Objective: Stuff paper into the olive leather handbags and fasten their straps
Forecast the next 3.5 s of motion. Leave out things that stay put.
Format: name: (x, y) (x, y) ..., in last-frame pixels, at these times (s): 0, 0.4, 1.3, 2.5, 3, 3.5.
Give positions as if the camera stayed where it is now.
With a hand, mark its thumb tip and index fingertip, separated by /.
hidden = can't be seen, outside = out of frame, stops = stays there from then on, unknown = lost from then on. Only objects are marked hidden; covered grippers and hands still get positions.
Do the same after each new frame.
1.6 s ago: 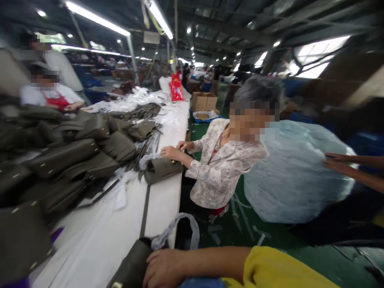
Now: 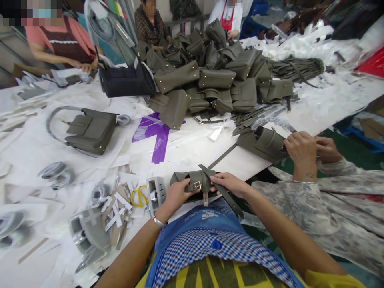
left hand: (195, 191)/(193, 184) (195, 204)/(194, 209) (196, 190)/(196, 175) (184, 183)/(185, 173) (182, 183)/(183, 174) (180, 182)/(180, 173)
right hand: (210, 177)/(213, 184) (212, 172)/(210, 176) (198, 181)/(199, 184) (206, 183)/(204, 191) (197, 185)/(199, 195) (193, 181)/(194, 189)

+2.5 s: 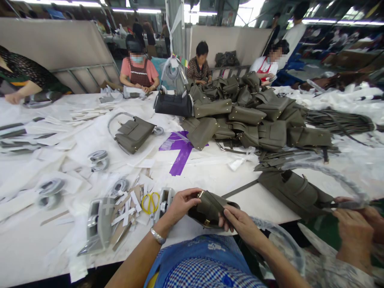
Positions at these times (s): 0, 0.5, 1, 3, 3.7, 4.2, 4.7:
left hand: (201, 201)/(203, 192) (199, 200)/(200, 192) (198, 199)/(198, 190) (215, 206)/(216, 206) (214, 201)/(219, 194) (216, 200)/(218, 193) (215, 199)/(216, 193)
right hand: (223, 209)/(219, 218) (213, 208)/(212, 220) (210, 202)/(209, 212) (205, 177)/(200, 187) (221, 205)/(221, 194) (231, 198)/(227, 195) (231, 197)/(226, 195)

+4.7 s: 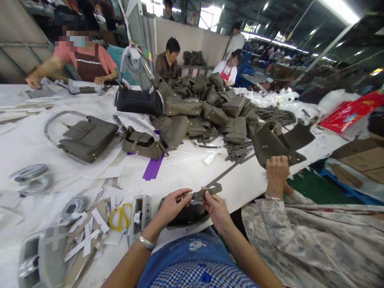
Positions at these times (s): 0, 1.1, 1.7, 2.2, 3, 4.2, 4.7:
olive handbag with plastic-wrapped strap: (188, 210) (188, 212) (185, 212) (186, 211) (191, 211) (184, 212) (188, 192)
left hand: (191, 197)/(193, 191) (192, 199)/(193, 192) (192, 201)/(192, 189) (194, 208)/(194, 190) (185, 203)/(186, 195) (181, 203)/(182, 196) unknown
right hand: (206, 192)/(202, 190) (201, 194)/(197, 193) (197, 195)/(192, 192) (198, 192)/(193, 192) (224, 185)/(213, 190) (184, 209)/(187, 199) (192, 200)/(190, 196)

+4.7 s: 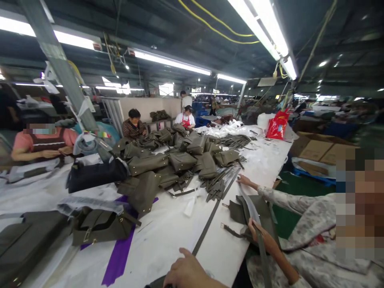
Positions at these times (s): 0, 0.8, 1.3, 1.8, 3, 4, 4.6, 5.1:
olive handbag with plastic-wrapped strap: (161, 283) outside outside outside outside outside outside outside
right hand: outside (187, 287)/(171, 268) (188, 245)/(201, 248) outside (203, 239)/(197, 245) outside outside outside

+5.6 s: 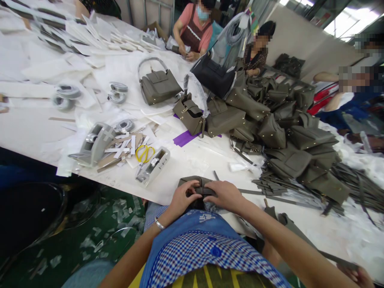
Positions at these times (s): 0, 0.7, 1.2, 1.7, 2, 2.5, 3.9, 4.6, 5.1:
olive handbag with plastic-wrapped strap: (198, 193) (201, 188) (210, 187) (212, 185) (212, 186) (211, 187) (213, 187) (220, 194) (227, 201)
left hand: (202, 196)/(199, 183) (175, 185)/(175, 182) (200, 185)/(202, 179) (195, 179)/(197, 178) (197, 179)/(199, 180) (198, 181)/(202, 181) (197, 183)/(200, 181) (231, 191)/(227, 197) (233, 202)/(233, 203)
right hand: (205, 197)/(204, 187) (213, 185)/(212, 183) (227, 185)/(224, 174) (196, 187)/(200, 181) (200, 187)/(197, 185) (202, 185)/(199, 190) (201, 186)/(199, 191) (238, 204)/(232, 200) (263, 205)/(254, 194)

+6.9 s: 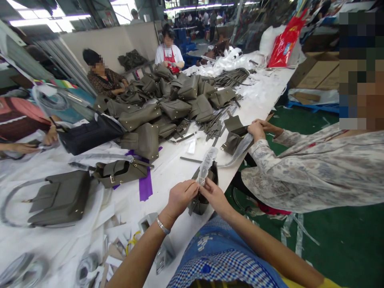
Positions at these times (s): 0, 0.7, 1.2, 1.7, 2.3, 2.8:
olive handbag with plastic-wrapped strap: (203, 189) (204, 188) (190, 194) outside (35, 187) (35, 187)
left hand: (197, 188)/(199, 185) (188, 201)/(190, 200) (180, 174)/(187, 178) outside (134, 205)/(136, 197) unknown
right hand: (198, 189)/(195, 179) (200, 204)/(193, 198) unknown

